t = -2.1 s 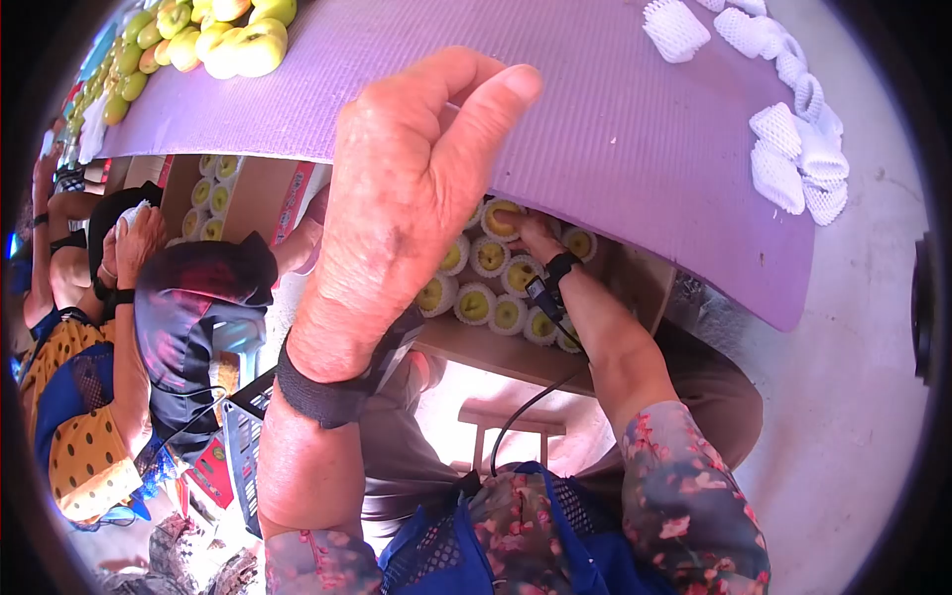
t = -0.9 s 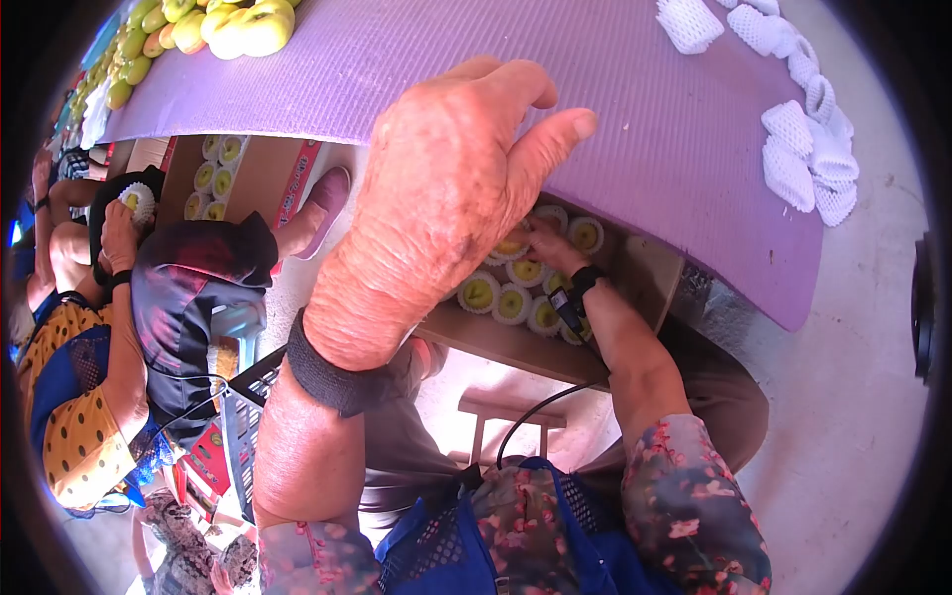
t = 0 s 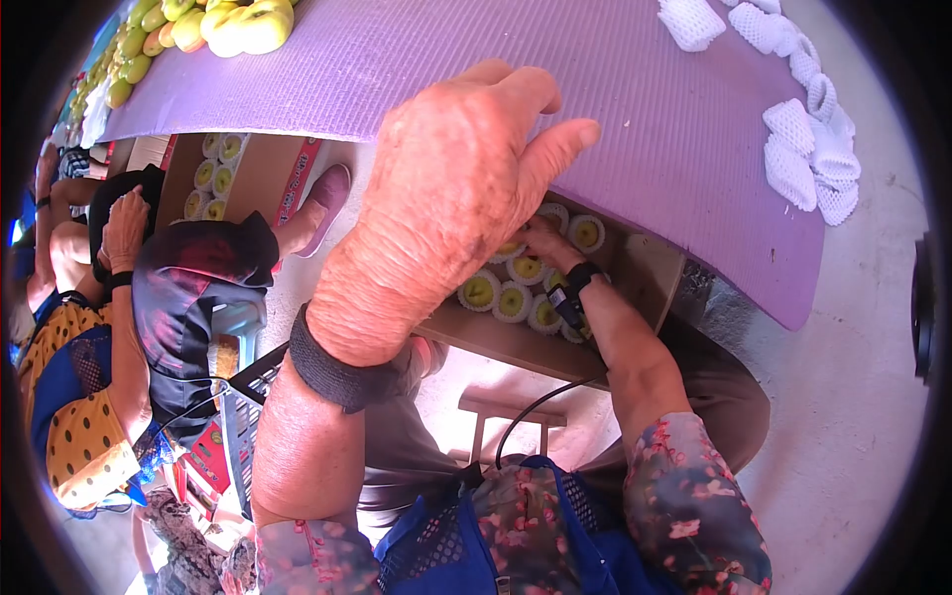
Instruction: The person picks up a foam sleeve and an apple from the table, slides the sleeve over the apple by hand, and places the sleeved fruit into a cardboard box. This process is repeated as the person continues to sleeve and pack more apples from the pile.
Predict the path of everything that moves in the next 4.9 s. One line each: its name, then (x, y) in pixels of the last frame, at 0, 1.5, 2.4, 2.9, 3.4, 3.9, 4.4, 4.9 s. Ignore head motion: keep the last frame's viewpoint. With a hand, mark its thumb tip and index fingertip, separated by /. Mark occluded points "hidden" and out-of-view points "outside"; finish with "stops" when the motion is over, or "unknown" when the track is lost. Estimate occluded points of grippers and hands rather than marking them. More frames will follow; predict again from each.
white foam net sleeve: (690, 21) (690, 21) (690, 21) (690, 21) (672, 7) (646, 81) (676, 91) (716, 133)
left hand: (569, 132)/(539, 112) (580, 116)/(543, 96) (425, 22)/(407, 26) (449, 45)/(424, 34) (542, 50)/(514, 52) (587, 28)/(556, 7) (630, 64)/(624, 50) (622, 61)/(633, 60)
right hand: (498, 237)/(509, 214) (501, 247)/(515, 222) (486, 304)/(500, 288) (664, 16)/outside (699, 40)/(687, 11) (663, 95)/(655, 73) (695, 115)/(661, 48) (757, 190)/(737, 86)

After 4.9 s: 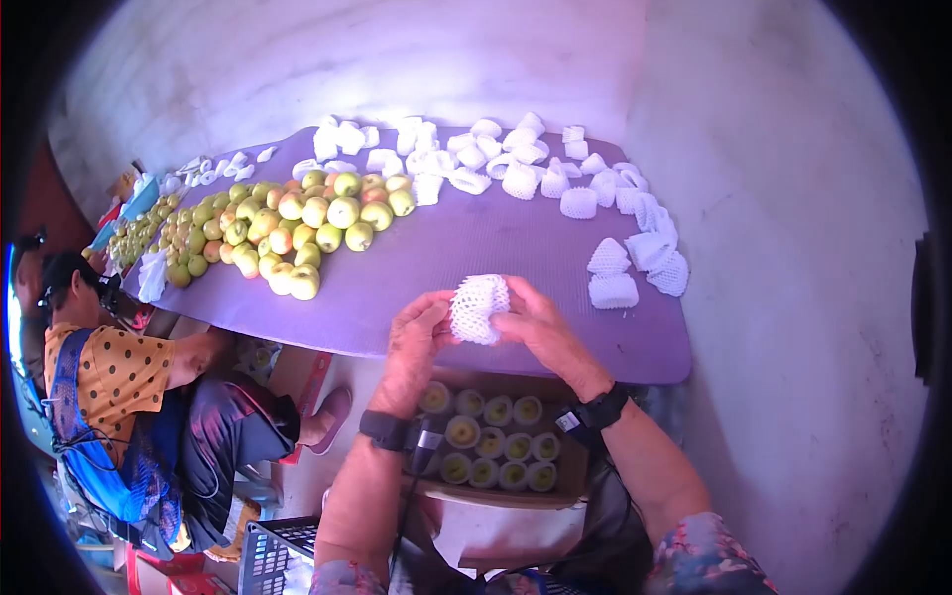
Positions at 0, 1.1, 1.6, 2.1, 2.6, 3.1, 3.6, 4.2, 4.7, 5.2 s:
left hand: (441, 300)/(453, 295) (485, 304)/(469, 283) (468, 304)/(459, 287) (458, 287)/(459, 280) (448, 296)/(443, 286) (460, 305)/(457, 290) (459, 309)/(462, 294) (470, 318)/(471, 289) (448, 297)/(451, 279) (452, 302)/(460, 279)
right hand: (495, 318)/(489, 283) (509, 287)/(502, 278) (499, 290)/(496, 283) (486, 299)/(486, 279) (504, 283)/(511, 266) (480, 293)/(475, 298) (474, 313)/(473, 298) (482, 293)/(481, 292) (479, 293)/(481, 295) (485, 290)/(490, 252)

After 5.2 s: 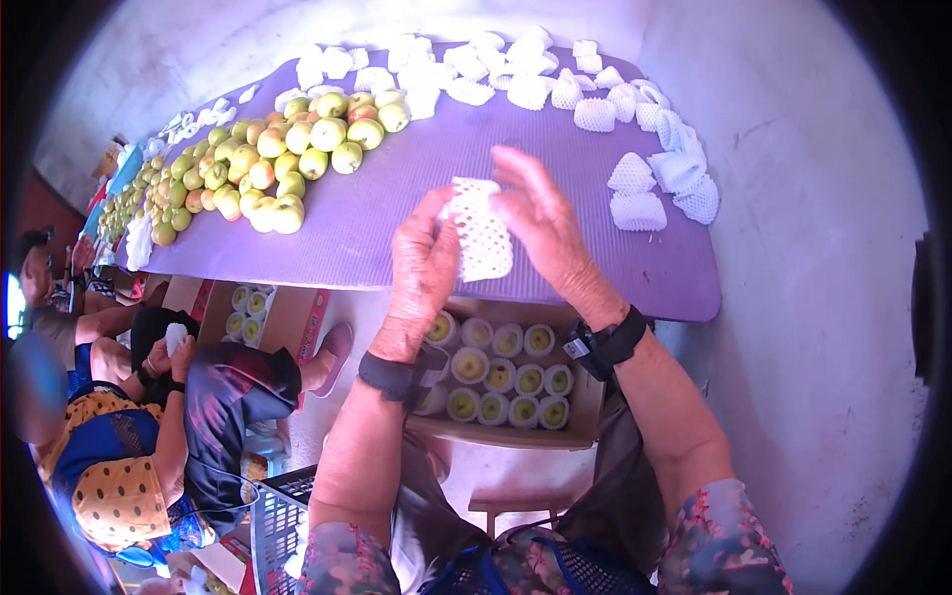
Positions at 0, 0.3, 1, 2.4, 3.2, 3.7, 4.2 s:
white foam net sleeve: (479, 229) (454, 220) (462, 251) (454, 273) (442, 234) stops
left hand: (452, 220)/(461, 192) (437, 203)/(442, 178) (463, 229)/(470, 217) (436, 258)/(441, 225) (419, 218)/(423, 204) (425, 220)/(429, 198) (413, 218)/(421, 199)
right hand: (492, 202)/(496, 157) (497, 208)/(490, 161) (482, 238)/(453, 209) (445, 269)/(441, 221) (434, 248)/(433, 186) (461, 240)/(445, 198) (465, 224)/(452, 209)

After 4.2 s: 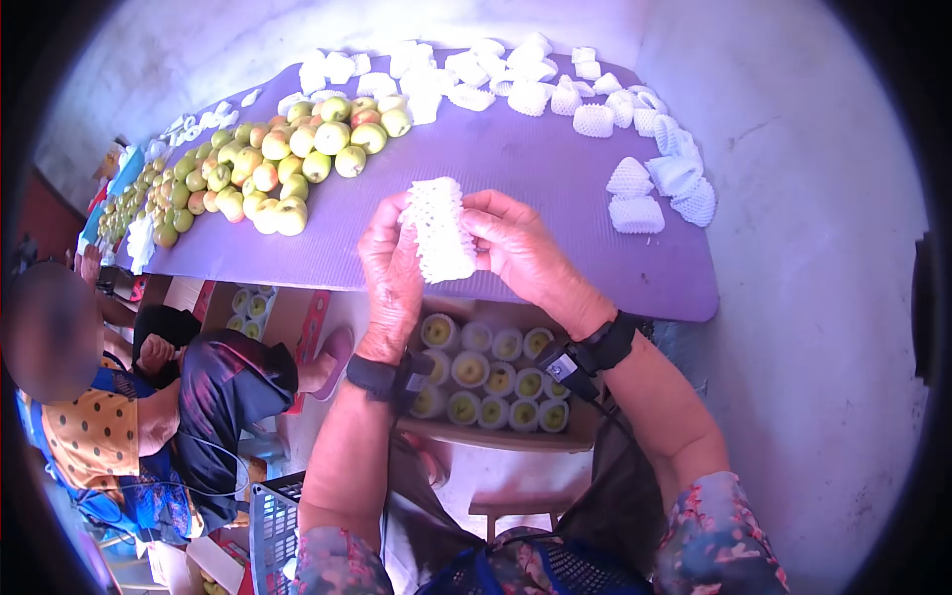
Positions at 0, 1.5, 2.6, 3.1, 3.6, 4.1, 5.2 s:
white foam net sleeve: (440, 229) (452, 258) (359, 256) (336, 247) (333, 241) (344, 237) (488, 218)
green apple: (350, 161) (350, 161) (350, 161) (349, 162) (356, 157) (408, 148) (548, 179)
left hand: (415, 214)/(423, 196) (430, 254)/(427, 224) (335, 250)/(329, 243) (314, 245)/(309, 235) (310, 243)/(303, 227) (321, 234)/(312, 227) (467, 213)/(454, 207)
right hand: (465, 220)/(452, 207) (463, 239)/(454, 220) (401, 193)/(403, 175) (338, 171)/(336, 146) (339, 176)/(355, 138) (386, 141)/(401, 128) (567, 169)/(553, 161)

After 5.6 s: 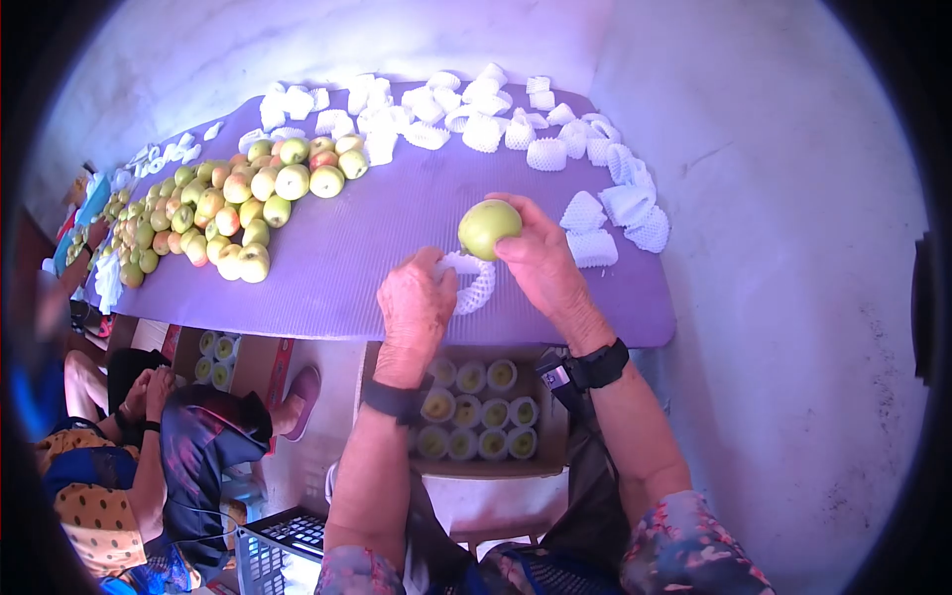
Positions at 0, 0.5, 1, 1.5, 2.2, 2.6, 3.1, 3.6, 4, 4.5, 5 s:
white foam net sleeve: (466, 283) (461, 292) (442, 279) (442, 266) (437, 262) (430, 262) (441, 265) (437, 270) (435, 274) (427, 285) (415, 273)
green apple: (489, 229) (464, 262) (457, 265) (437, 265) (437, 265) (430, 263) (446, 270) (451, 268) (438, 272) (426, 282) (415, 270)
left hand: (447, 272)/(439, 260) (439, 270)/(432, 264) (438, 250)/(435, 262) (424, 252)/(422, 247) (427, 255)/(417, 241) (434, 261)/(410, 245) (413, 265)/(410, 250) (402, 287)/(405, 259) (410, 284)/(402, 270) (417, 265)/(414, 260) (415, 259)/(405, 246)
right hand: (497, 244)/(488, 205) (467, 284)/(464, 238) (457, 292)/(460, 240) (446, 281)/(464, 218) (465, 254)/(454, 246) (453, 270)/(450, 246) (456, 262)/(445, 245) (470, 254)/(447, 241) (443, 266)/(440, 244) (441, 281)/(431, 246) (445, 269)/(437, 246)

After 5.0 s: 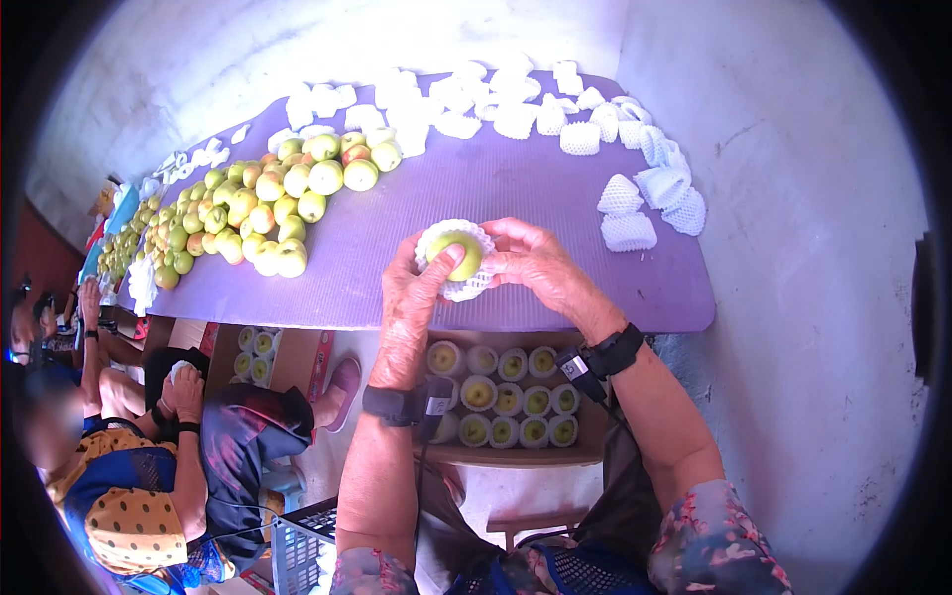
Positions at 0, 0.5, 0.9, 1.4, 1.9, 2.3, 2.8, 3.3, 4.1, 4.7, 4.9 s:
white foam net sleeve: (455, 260) (450, 259) (469, 260) (469, 268) (464, 278) (463, 275) (448, 275) (451, 268) (442, 319) (468, 364) (472, 359)
green apple: (455, 256) (447, 258) (468, 260) (469, 266) (463, 281) (461, 275) (451, 272) (454, 263) (462, 315) (471, 366) (475, 359)
left hand: (455, 246)/(444, 234) (456, 255)/(424, 236) (467, 253)/(457, 242) (429, 250)/(430, 253) (426, 249)/(454, 253) (428, 250)/(452, 248) (391, 245)/(452, 243) (403, 244)/(438, 244) (355, 245)/(391, 255) (362, 263)/(379, 276) (380, 271)/(385, 282)
right hand: (486, 255)/(476, 233) (478, 264)/(474, 238) (465, 290)/(474, 235) (469, 292)/(470, 237) (468, 308)/(456, 240) (462, 316)/(451, 236) (449, 311)/(449, 235) (446, 317)/(454, 228) (451, 346)/(441, 286) (481, 373)/(468, 350) (482, 366)/(470, 347)

